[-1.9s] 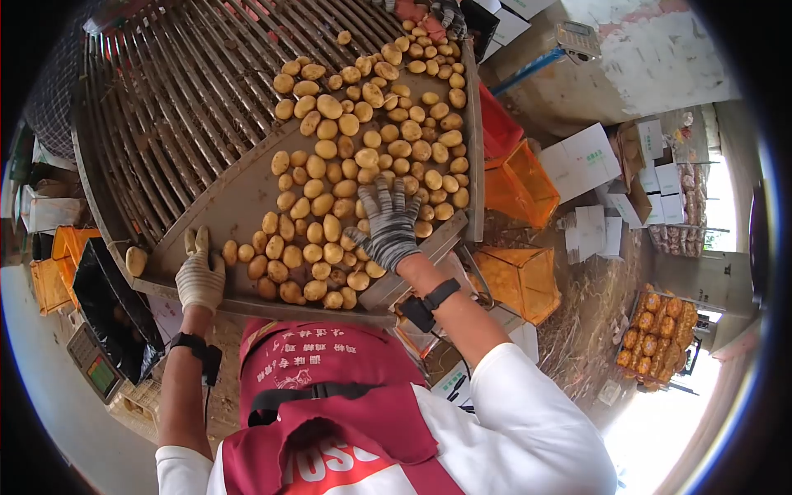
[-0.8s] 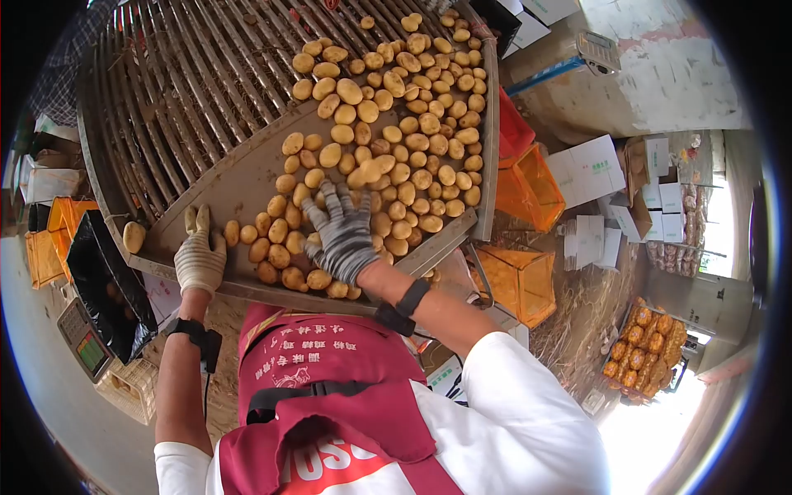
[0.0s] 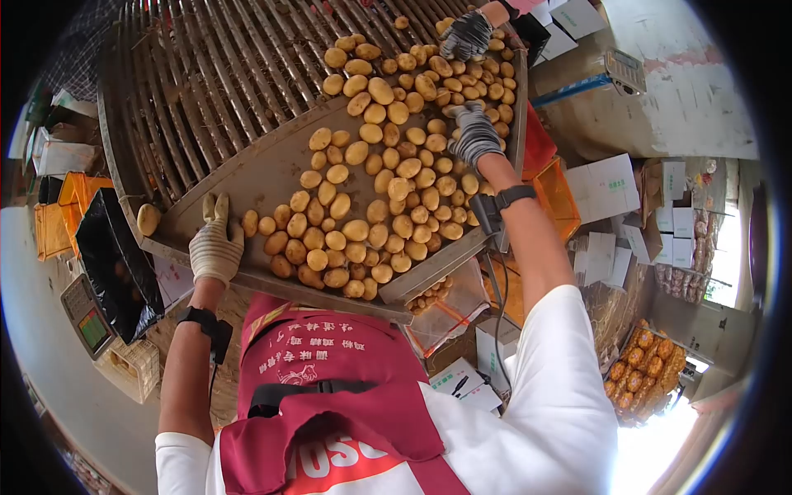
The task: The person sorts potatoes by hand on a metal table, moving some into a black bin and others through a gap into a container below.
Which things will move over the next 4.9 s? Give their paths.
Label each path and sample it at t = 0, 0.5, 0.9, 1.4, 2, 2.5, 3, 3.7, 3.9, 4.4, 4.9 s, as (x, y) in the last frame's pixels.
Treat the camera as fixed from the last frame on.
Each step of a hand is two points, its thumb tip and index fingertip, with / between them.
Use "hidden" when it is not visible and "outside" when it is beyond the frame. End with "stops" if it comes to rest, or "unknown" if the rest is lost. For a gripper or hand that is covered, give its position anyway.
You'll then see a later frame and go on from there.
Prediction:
handful of three large yellow potatoes: hidden (384, 100) (371, 124) (216, 213) hidden hidden hidden hidden hidden hidden hidden
left hand: (233, 222)/(221, 193) (235, 228)/(222, 196) (233, 224)/(220, 195) (237, 234)/(228, 208) (233, 225)/(220, 195) stops
right hand: (445, 138)/(450, 111) (364, 101)/(380, 76) (404, 105)/(378, 101) (227, 167)/(208, 188) (167, 248)/(166, 246) (423, 172)/(445, 149) (385, 110)/(396, 83) (380, 58)/(374, 39) (342, 92)/(345, 82) (398, 172)/(393, 154) (491, 109)/(501, 103)

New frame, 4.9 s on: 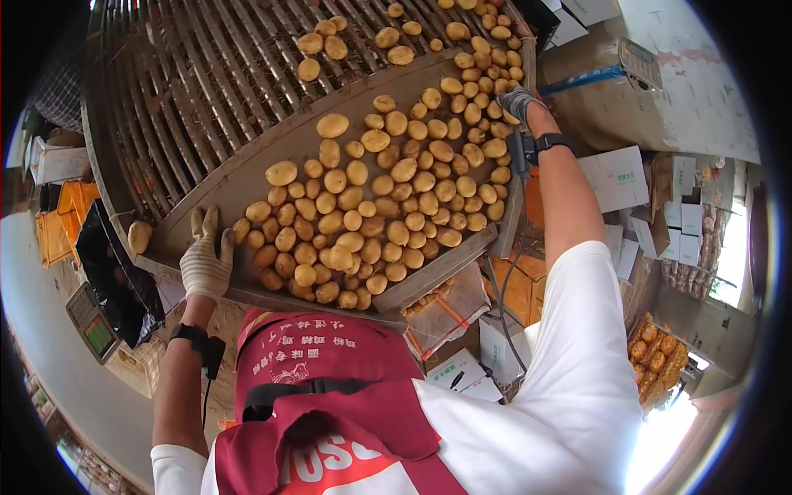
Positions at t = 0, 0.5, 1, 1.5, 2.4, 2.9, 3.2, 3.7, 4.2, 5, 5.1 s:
handful of four large yellow potatoes: hidden hidden (334, 130) (266, 170) (345, 243) (287, 293) (160, 282) hidden hidden hidden hidden
left hand: (225, 233)/(211, 208) (226, 234)/(210, 212) (226, 236)/(208, 211) (226, 237)/(210, 226) (228, 238)/(204, 214) (200, 255)/(202, 223) (142, 319)/(141, 290) (137, 341)/(133, 318) (139, 295)/(133, 256) (213, 244)/(206, 213) (211, 237)/(202, 206)
right hand: (497, 102)/(507, 96) (461, 155)/(470, 132) (326, 122)/(326, 89) (276, 212)/(263, 174) (384, 206)/(336, 205) (312, 271)/(279, 254) (145, 247)/(146, 252) (81, 310)/(91, 299) (286, 302)/(290, 283) (349, 302)/(360, 270) (342, 283)/(347, 250)

